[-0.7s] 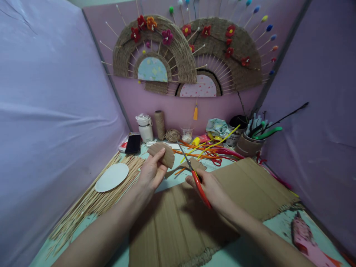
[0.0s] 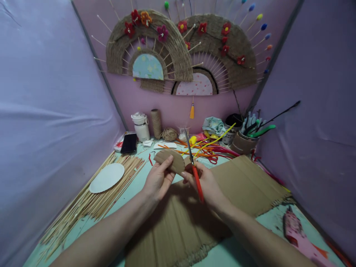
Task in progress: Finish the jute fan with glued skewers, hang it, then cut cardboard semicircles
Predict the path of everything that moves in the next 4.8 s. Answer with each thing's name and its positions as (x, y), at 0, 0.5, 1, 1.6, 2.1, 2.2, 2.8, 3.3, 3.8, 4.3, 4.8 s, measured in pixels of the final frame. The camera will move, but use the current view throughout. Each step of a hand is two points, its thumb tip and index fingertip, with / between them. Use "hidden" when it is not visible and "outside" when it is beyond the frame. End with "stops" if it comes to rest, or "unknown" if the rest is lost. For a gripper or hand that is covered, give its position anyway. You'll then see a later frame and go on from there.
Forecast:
red and yellow handled scissors: (194, 167) (192, 169) (188, 171) (188, 172) (191, 172) (192, 171) (197, 163) (201, 158) (190, 168) stops
small cardboard semicircle: (170, 160) (161, 152) (158, 151) (159, 152) (159, 151) (159, 151) (171, 160) (180, 171) (172, 165) (168, 165) (168, 168)
left hand: (172, 156)/(171, 152) (170, 153)/(167, 148) (166, 151)/(165, 147) (166, 152)/(165, 148) (165, 152)/(163, 148) (164, 151)/(163, 148) (183, 165)/(178, 156) (187, 169)/(186, 165) (174, 153)/(174, 153) (172, 153)/(172, 150) (173, 156)/(172, 155)
right hand: (180, 171)/(186, 170) (182, 172)/(187, 172) (180, 177)/(187, 173) (182, 177)/(191, 178) (182, 175)/(188, 179) (184, 173)/(188, 178) (187, 167)/(195, 174) (186, 167)/(195, 167) (182, 179)/(189, 171) (184, 179)/(195, 175) (185, 180)/(195, 177)

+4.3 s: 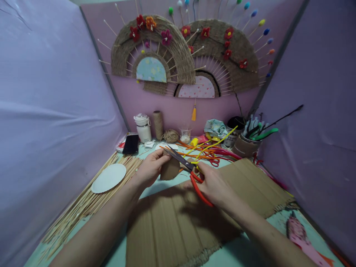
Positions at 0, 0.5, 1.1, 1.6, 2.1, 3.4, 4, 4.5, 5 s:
red and yellow handled scissors: (192, 170) (193, 172) (194, 173) (195, 169) (194, 172) (198, 167) (217, 155) (214, 200) (248, 210)
small cardboard semicircle: (170, 167) (170, 169) (168, 170) (169, 169) (169, 173) (168, 168) (166, 173) (188, 200) (215, 200)
curved cardboard offcut: (190, 163) (190, 163) (190, 163) (190, 163) (190, 163) (190, 163) (190, 163) (190, 163) (192, 173)
left hand: (174, 155)/(174, 152) (175, 157)/(174, 156) (175, 158)/(172, 161) (174, 159)/(174, 159) (174, 162)/(176, 160) (175, 160)/(174, 162) (174, 160)/(172, 165) (198, 188)/(194, 188) (182, 170)/(176, 170)
right hand: (186, 181)/(197, 177) (187, 182)/(197, 179) (189, 181)/(200, 181) (190, 179)/(201, 176) (189, 181)/(197, 178) (189, 175)/(201, 175) (205, 156)/(212, 165) (196, 206)/(205, 207) (224, 205)/(232, 207)

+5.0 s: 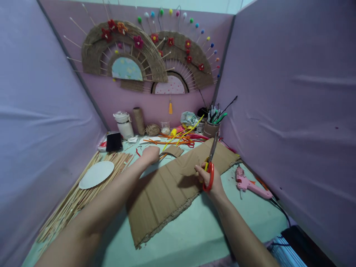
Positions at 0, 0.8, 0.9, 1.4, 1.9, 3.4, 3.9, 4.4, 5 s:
red and yellow handled scissors: (210, 163) (319, 77) (287, 81) (230, 171) (228, 183) (162, 203) (166, 196) (186, 181) (214, 169)
small cardboard semicircle: (190, 164) (242, 106) (226, 111) (207, 172) (206, 185) (170, 224) (166, 220) stops
long cardboard sheet: (179, 184) (179, 184) (179, 184) (183, 179) (177, 194) (175, 173) (173, 174) (175, 179) (175, 179)
curved cardboard offcut: (174, 151) (272, 230) outside hidden hidden hidden hidden hidden hidden
left hand: (166, 152)/(161, 153) (255, 224)/(253, 247) (282, 260)/outside (163, 170)/(159, 165) (166, 176)/(162, 176) (162, 177)/(161, 175) (163, 178)/(162, 175) (161, 175)/(161, 168) (163, 216)/(170, 201)
right hand: (196, 163)/(202, 166) (249, 112)/(267, 108) (239, 113)/(255, 109) (213, 173)/(220, 173) (213, 185)/(217, 185) (170, 217)/(171, 207) (166, 211)/(168, 202) (184, 191)/(187, 187) (215, 174)/(219, 171)

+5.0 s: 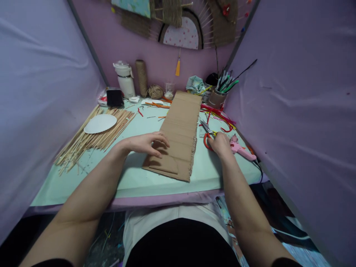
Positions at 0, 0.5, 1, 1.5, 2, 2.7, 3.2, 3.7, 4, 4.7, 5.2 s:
red and yellow handled scissors: (210, 134) (207, 134) (207, 134) (207, 134) (207, 134) (207, 134) (207, 134) (208, 134) (213, 138) (183, 144) (192, 141)
small cardboard semicircle: (164, 163) (169, 166) (168, 166) (166, 166) (165, 166) (163, 165) (162, 150) (159, 135) (157, 132) (167, 147) (171, 138)
left hand: (163, 157)/(169, 149) (159, 171)/(171, 160) (158, 169)/(172, 159) (156, 162)/(167, 157) (152, 164)/(166, 158) (156, 165)/(167, 157) (165, 157)/(163, 152) (163, 134)/(163, 127) (162, 131)/(161, 125) (166, 151)/(174, 138) (163, 128)/(154, 138)
right hand: (210, 138)/(214, 137) (173, 176)/(174, 160) (172, 177)/(173, 162) (172, 177)/(172, 162) (171, 178)/(171, 163) (168, 178)/(164, 166) (202, 142)/(202, 138) (207, 140)/(212, 141) (209, 142)/(212, 143) (175, 149)/(183, 146) (181, 141)/(188, 144)

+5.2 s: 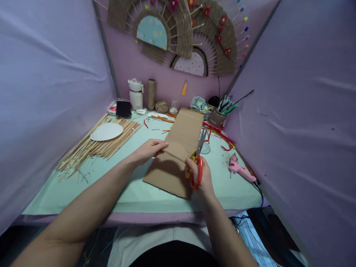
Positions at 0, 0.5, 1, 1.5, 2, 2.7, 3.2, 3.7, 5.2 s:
red and yellow handled scissors: (197, 158) (195, 184) (192, 183) (191, 184) stops
small cardboard semicircle: (177, 152) (161, 143) (166, 151) (167, 153) stops
left hand: (171, 143)/(161, 151) (155, 135)/(146, 139) (162, 143)/(150, 146) (164, 146)/(150, 149) (164, 149)/(150, 149) (162, 145)/(150, 147) (164, 149)/(151, 149) stops
right hand: (186, 157)/(192, 160) (195, 191)/(199, 194) (189, 189)/(195, 194) (188, 189)/(195, 194) (186, 192)/(195, 194) (201, 195)/(197, 199) (196, 192)/(193, 197) (195, 192)/(192, 197) (192, 193)/(192, 197)

